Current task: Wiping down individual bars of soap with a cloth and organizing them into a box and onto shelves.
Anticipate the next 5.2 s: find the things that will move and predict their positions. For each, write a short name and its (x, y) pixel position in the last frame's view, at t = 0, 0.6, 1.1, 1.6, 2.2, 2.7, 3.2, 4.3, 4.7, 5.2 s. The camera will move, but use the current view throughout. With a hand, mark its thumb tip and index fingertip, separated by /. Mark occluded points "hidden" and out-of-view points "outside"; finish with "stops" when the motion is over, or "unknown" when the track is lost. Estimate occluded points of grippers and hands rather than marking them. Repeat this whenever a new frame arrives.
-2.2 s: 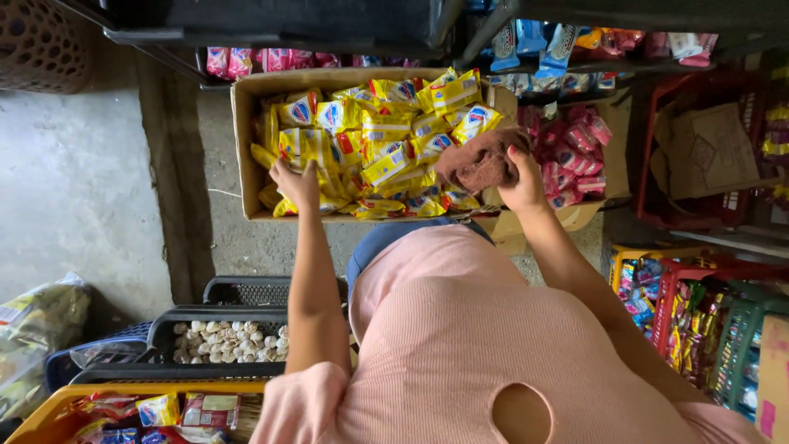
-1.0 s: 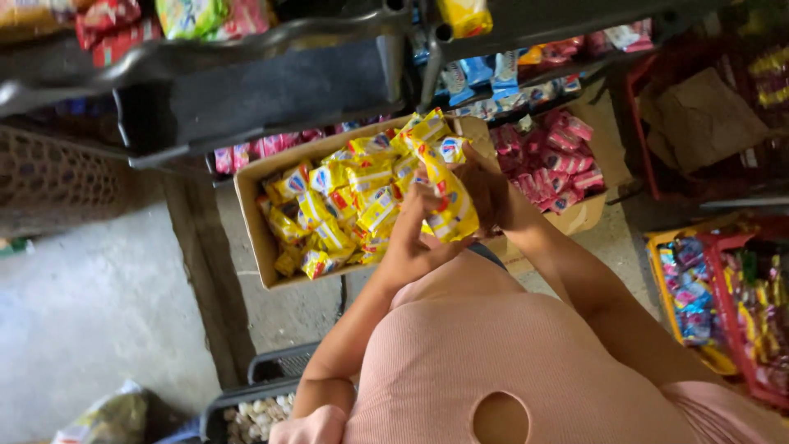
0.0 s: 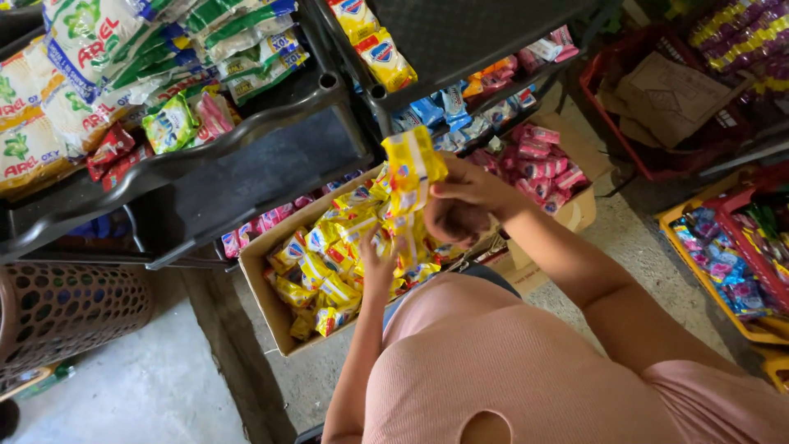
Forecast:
brown cloth: (454, 220) (479, 268) (464, 240) (469, 234) (467, 218) (468, 224) (466, 234) (380, 186) (386, 179) (458, 226)
strip of yellow soap packets: (409, 179) (419, 223) (365, 197) (393, 215) (415, 206) (405, 188) (373, 220) (394, 242) (404, 230) (384, 211)
left hand: (402, 245)/(379, 230) (377, 223)/(398, 226) (375, 206)/(336, 187) (399, 229)/(369, 216) (440, 269)/(431, 259) (381, 243)/(402, 210) (352, 200)/(352, 179) (351, 196)/(388, 178) (366, 201)/(408, 195) (372, 207)/(355, 143)
right hand: (431, 195)/(418, 183) (453, 254)/(455, 254) (433, 214)/(432, 209) (442, 211)/(454, 225) (447, 179)/(426, 181) (427, 203)/(414, 200) (424, 211)/(409, 204) (361, 215)/(354, 202) (358, 186)/(359, 169) (432, 238)/(410, 206)

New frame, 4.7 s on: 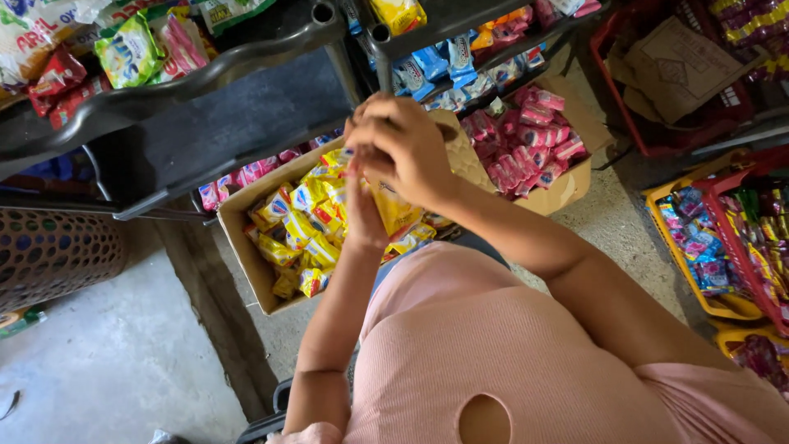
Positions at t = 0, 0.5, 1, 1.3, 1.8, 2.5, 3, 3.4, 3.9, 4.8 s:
brown cloth: (375, 154) (449, 207) (443, 212) (450, 212) (486, 201) (489, 184) (463, 180) (465, 202) (466, 176) (479, 154)
strip of yellow soap packets: (392, 207) (372, 190) (364, 188) (383, 194) (426, 216) (424, 211) (422, 186) (406, 179) (410, 178) (442, 184)
left hand: (352, 174)/(398, 170) (359, 185)/(342, 110) (322, 155)/(319, 116) (323, 176)/(357, 141) (423, 245)/(429, 220) (415, 228)/(428, 201) (409, 202)/(437, 172) (404, 201)/(432, 180) (462, 213)/(450, 176) (481, 233)/(485, 202)
right hand: (345, 160)/(346, 141) (422, 218)/(400, 182) (410, 213)/(408, 205) (423, 211)/(420, 205) (451, 203)/(447, 197) (480, 203)/(473, 148) (444, 200)/(440, 166) (489, 242)/(475, 193) (445, 197)/(445, 143) (438, 172)/(438, 157)

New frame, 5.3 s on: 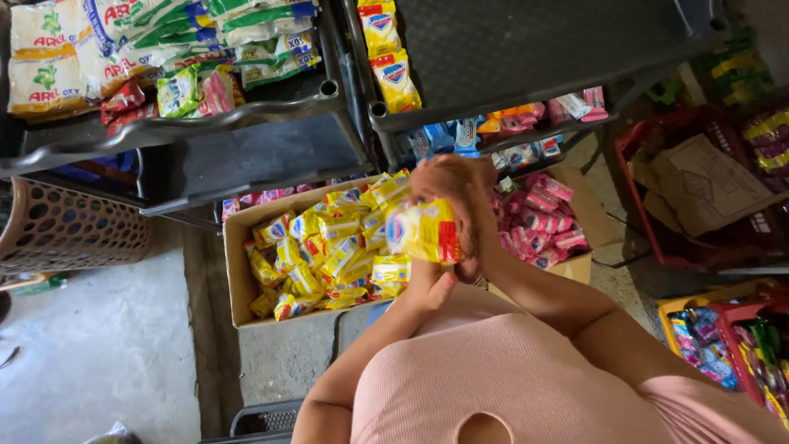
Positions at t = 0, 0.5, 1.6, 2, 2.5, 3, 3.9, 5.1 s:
brown cloth: (451, 197) (437, 225) (396, 195) (398, 180) (423, 237) (404, 257) (401, 264) (367, 208)
strip of yellow soap packets: (424, 231) (400, 227) (384, 191) (406, 241) (343, 219) (324, 201) (359, 228) (379, 243)
left hand: (454, 278)/(462, 259) (444, 263)/(441, 243) (366, 222)/(397, 198) (397, 238)/(414, 235) (327, 222)/(340, 204) (276, 190)/(321, 162) (308, 247)/(375, 203) (326, 210)/(390, 194)
right hand: (443, 191)/(430, 160) (431, 226)/(442, 194) (384, 223)/(406, 194) (384, 166)/(383, 142) (396, 247)/(378, 216) (367, 258)/(382, 242) (378, 259)/(372, 236) (347, 206)/(347, 178)

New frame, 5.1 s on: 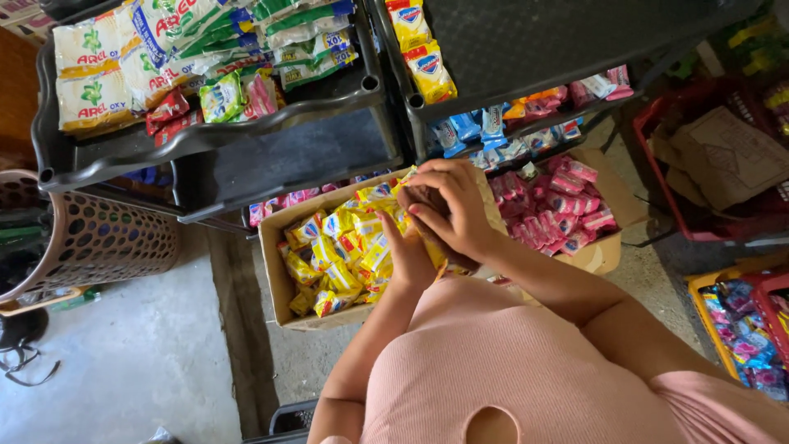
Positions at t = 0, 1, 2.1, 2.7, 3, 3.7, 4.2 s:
brown cloth: (429, 216) (422, 223) (454, 249) (469, 239) (470, 246) (446, 221) (441, 242)
strip of yellow soap packets: (429, 247) (392, 200) (390, 214) (422, 222) (421, 225) (431, 244) hidden
left hand: (374, 218)/(436, 197) (346, 211)/(421, 179) (307, 210)/(376, 151) (364, 229)/(427, 207) (376, 224)/(426, 228) (386, 215)/(443, 201) (392, 221)/(433, 209)
right hand: (409, 215)/(407, 187) (404, 230)/(414, 225) (424, 257)/(432, 240) (444, 242)/(442, 216) (444, 241)/(441, 222) (425, 198)/(425, 178) (411, 235)/(412, 210)

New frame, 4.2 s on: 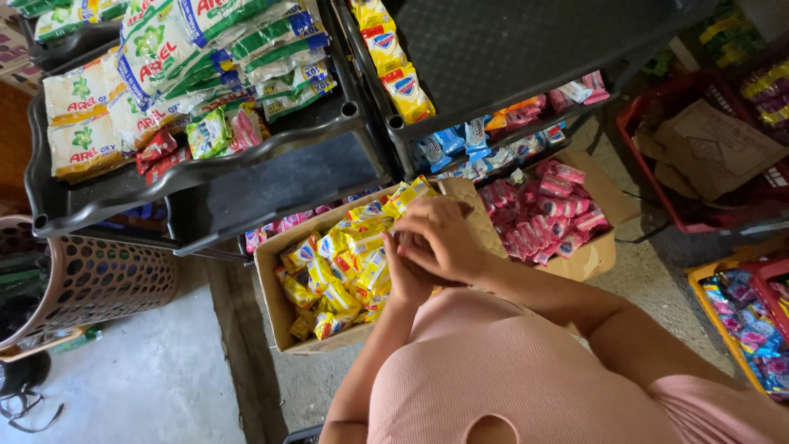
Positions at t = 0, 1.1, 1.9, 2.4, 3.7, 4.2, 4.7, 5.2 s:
brown cloth: (425, 253) (422, 250) (428, 233) (457, 212) (470, 222) (429, 221) (433, 207) (427, 212)
left hand: (379, 235)/(419, 220) (368, 246)/(408, 212) (364, 241)/(420, 212) (336, 247)/(398, 193) (364, 214)/(414, 188) (372, 217)/(428, 206) (368, 222)/(423, 203) (373, 220)/(431, 214)
right hand: (396, 248)/(395, 223) (405, 247)/(411, 231) (405, 228)/(406, 221) (437, 199)/(437, 190) (449, 216)/(457, 190) (410, 217)/(415, 203) (413, 201)/(413, 189) (399, 209)/(398, 200)

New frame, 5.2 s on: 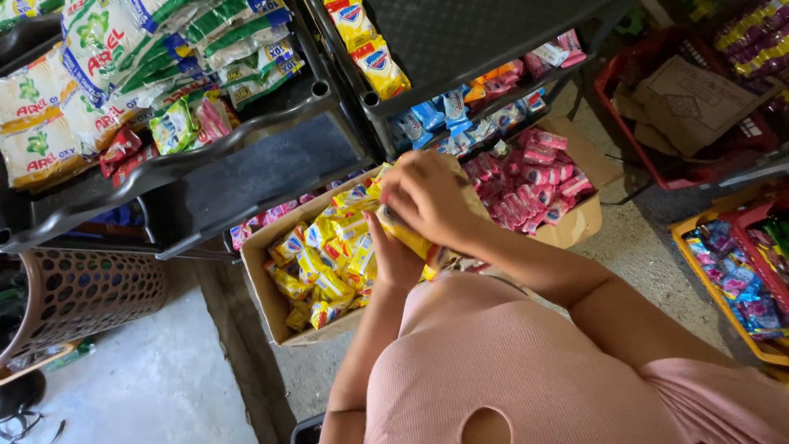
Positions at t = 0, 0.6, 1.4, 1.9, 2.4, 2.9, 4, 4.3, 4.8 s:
brown cloth: (413, 197) (413, 203) (463, 202) (458, 241) (462, 246) (426, 217) (426, 209) (412, 187) (439, 217)
strip of yellow soap packets: (409, 237) (421, 244) (406, 230) (385, 224) (401, 235) hidden hidden (416, 234) (399, 233)
left hand: (359, 211)/(418, 199) (377, 206)/(424, 202) (355, 213)/(402, 187) (335, 211)/(371, 171) (360, 228)/(385, 208) (365, 213)/(405, 207) (362, 203)/(410, 199) (382, 201)/(421, 204) (365, 211)/(391, 199)
right hand: (383, 198)/(382, 188) (395, 206)/(392, 182) (441, 201)/(441, 182) (433, 258)/(423, 238) (430, 249)/(418, 225) (386, 247)/(380, 211) (376, 230)/(380, 222) (389, 183)/(392, 178) (422, 222)/(391, 211)

